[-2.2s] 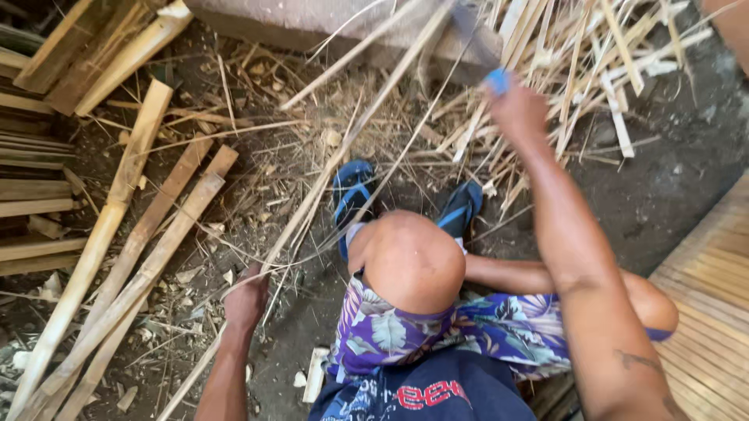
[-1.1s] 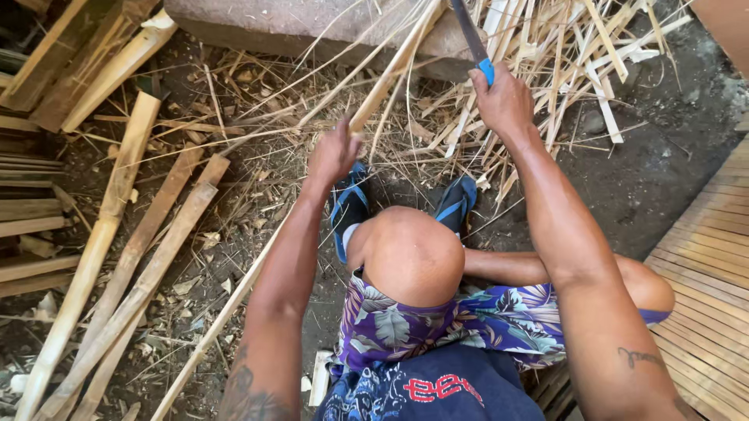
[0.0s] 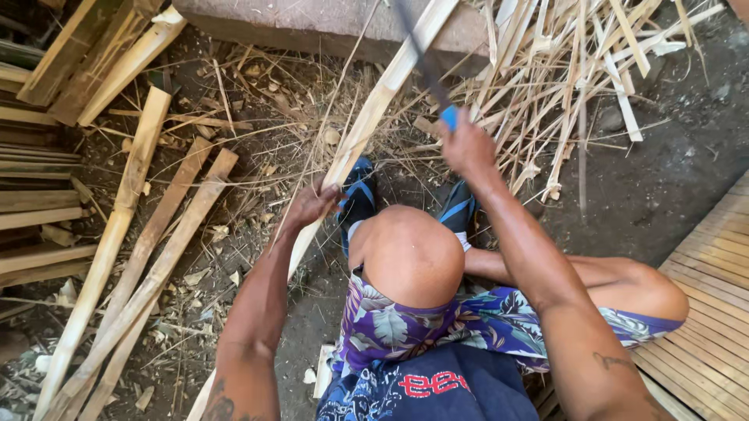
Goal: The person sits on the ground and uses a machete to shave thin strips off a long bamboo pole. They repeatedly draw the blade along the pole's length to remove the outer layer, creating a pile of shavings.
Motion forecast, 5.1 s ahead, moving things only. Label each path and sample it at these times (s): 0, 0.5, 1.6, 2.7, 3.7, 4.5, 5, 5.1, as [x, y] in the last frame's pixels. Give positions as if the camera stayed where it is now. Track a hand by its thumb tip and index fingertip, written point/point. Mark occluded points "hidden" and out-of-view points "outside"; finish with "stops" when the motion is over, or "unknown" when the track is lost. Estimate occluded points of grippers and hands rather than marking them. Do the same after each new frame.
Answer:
machete with blue handle: [421, 58] [332, 153] [574, 42] [533, 56] [344, 107] [359, 130] [572, 14] [549, 16]
long bamboo slat: [325, 196] [332, 197] [316, 207] [311, 219] [313, 204] [330, 194] [348, 195] [339, 191]
left hand: [337, 184]/[331, 184] [341, 190]/[339, 201] [313, 222]/[306, 220] [315, 226]/[305, 224] [329, 192]/[314, 185] [342, 196]/[333, 193] [348, 194]/[335, 188] [343, 195]/[331, 187]
right hand: [436, 125]/[455, 123] [407, 141]/[428, 127] [558, 54]/[555, 64] [511, 73]/[515, 81] [402, 161]/[421, 148] [443, 141]/[463, 134] [553, 60]/[577, 63] [546, 67]/[566, 73]

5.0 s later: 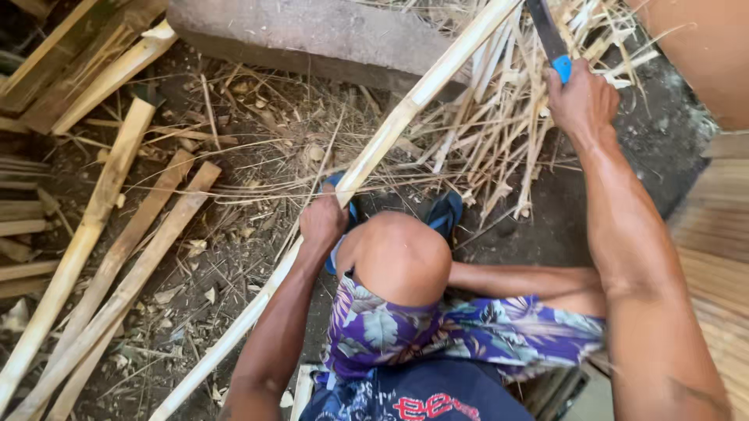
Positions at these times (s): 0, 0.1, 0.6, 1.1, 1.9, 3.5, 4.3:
machete with blue handle: [547, 32] [525, 32] [494, 43] [422, 41] [300, 189] [553, 120] [462, 83]
long bamboo slat: [334, 201] [324, 198] [294, 200] [300, 207] [296, 207] [335, 124] [366, 60]
left hand: [334, 201]/[321, 195] [328, 201]/[316, 193] [294, 217]/[282, 213] [297, 217]/[290, 217] [293, 217]/[298, 211] [431, 9]/[431, 10] [400, 91]/[387, 97]
right hand: [530, 73]/[552, 76] [523, 80]/[542, 86] [492, 91]/[504, 95] [435, 101]/[457, 99] [371, 194]/[386, 171] [495, 190]/[490, 190] [460, 151]/[454, 159]

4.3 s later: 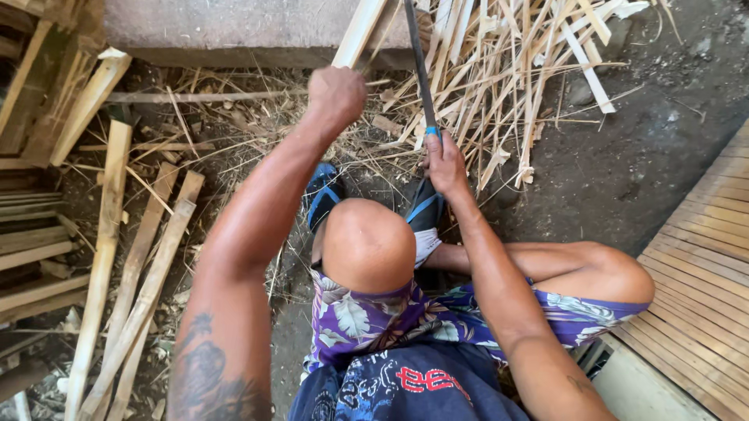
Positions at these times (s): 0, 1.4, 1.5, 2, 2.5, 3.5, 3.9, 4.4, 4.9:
machete with blue handle: [420, 68] [307, 78] [302, 78] [209, 198] [246, 160] [373, 114] [300, 76] [248, 57] [248, 58]
long bamboo slat: [349, 56] [249, 309] [241, 309] [117, 368] [87, 307] stops
long bamboo slat: [26, 82] [26, 82] [26, 82] [26, 82] [26, 82] [26, 82] [26, 82] [26, 82] outside
left hand: [356, 86]/[345, 94] [270, 276]/[254, 267] [263, 284]/[245, 274] [104, 376]/[82, 366] [262, 287]/[243, 277] outside [243, 81]/[231, 66] [51, 68]/[3, 50] outside
right hand: [428, 139]/[427, 148] [368, 164]/[379, 142] [367, 166]/[376, 146] [310, 236]/[317, 217] [334, 230]/[343, 215] [376, 194]/[383, 189] [326, 175]/[331, 164] [276, 146]/[278, 146] [288, 142]/[293, 148]

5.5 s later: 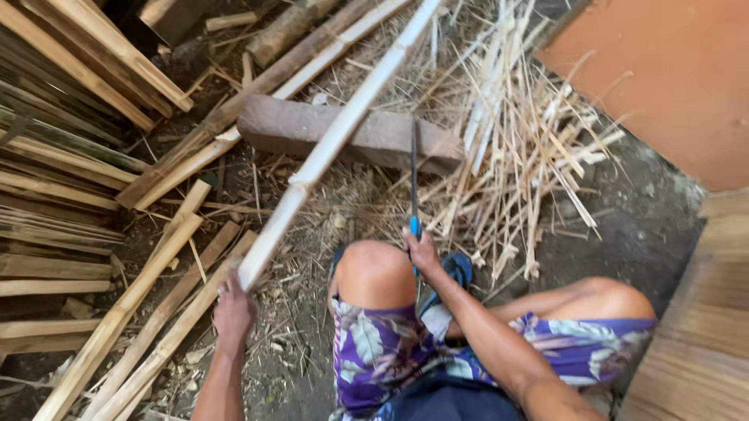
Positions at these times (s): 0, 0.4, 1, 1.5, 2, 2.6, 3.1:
machete with blue handle: [414, 181] [413, 179] [446, 185] [361, 218] [394, 177] [377, 185] [428, 150]
long bamboo slat: [334, 140] [333, 109] [393, 171] [404, 182] [393, 184] [394, 186] [380, 200]
left hand: [246, 297]/[226, 270] [227, 271]/[206, 252] [333, 269]/[320, 259] [364, 259]/[348, 250] [352, 272]/[337, 264] [350, 279]/[333, 269] [328, 304]/[310, 290]
right hand: [404, 228]/[407, 241] [408, 228]/[411, 237] [439, 232]/[440, 236] [417, 253]/[431, 233] [421, 223]/[441, 219] [418, 224]/[436, 212] [447, 190]/[466, 192]

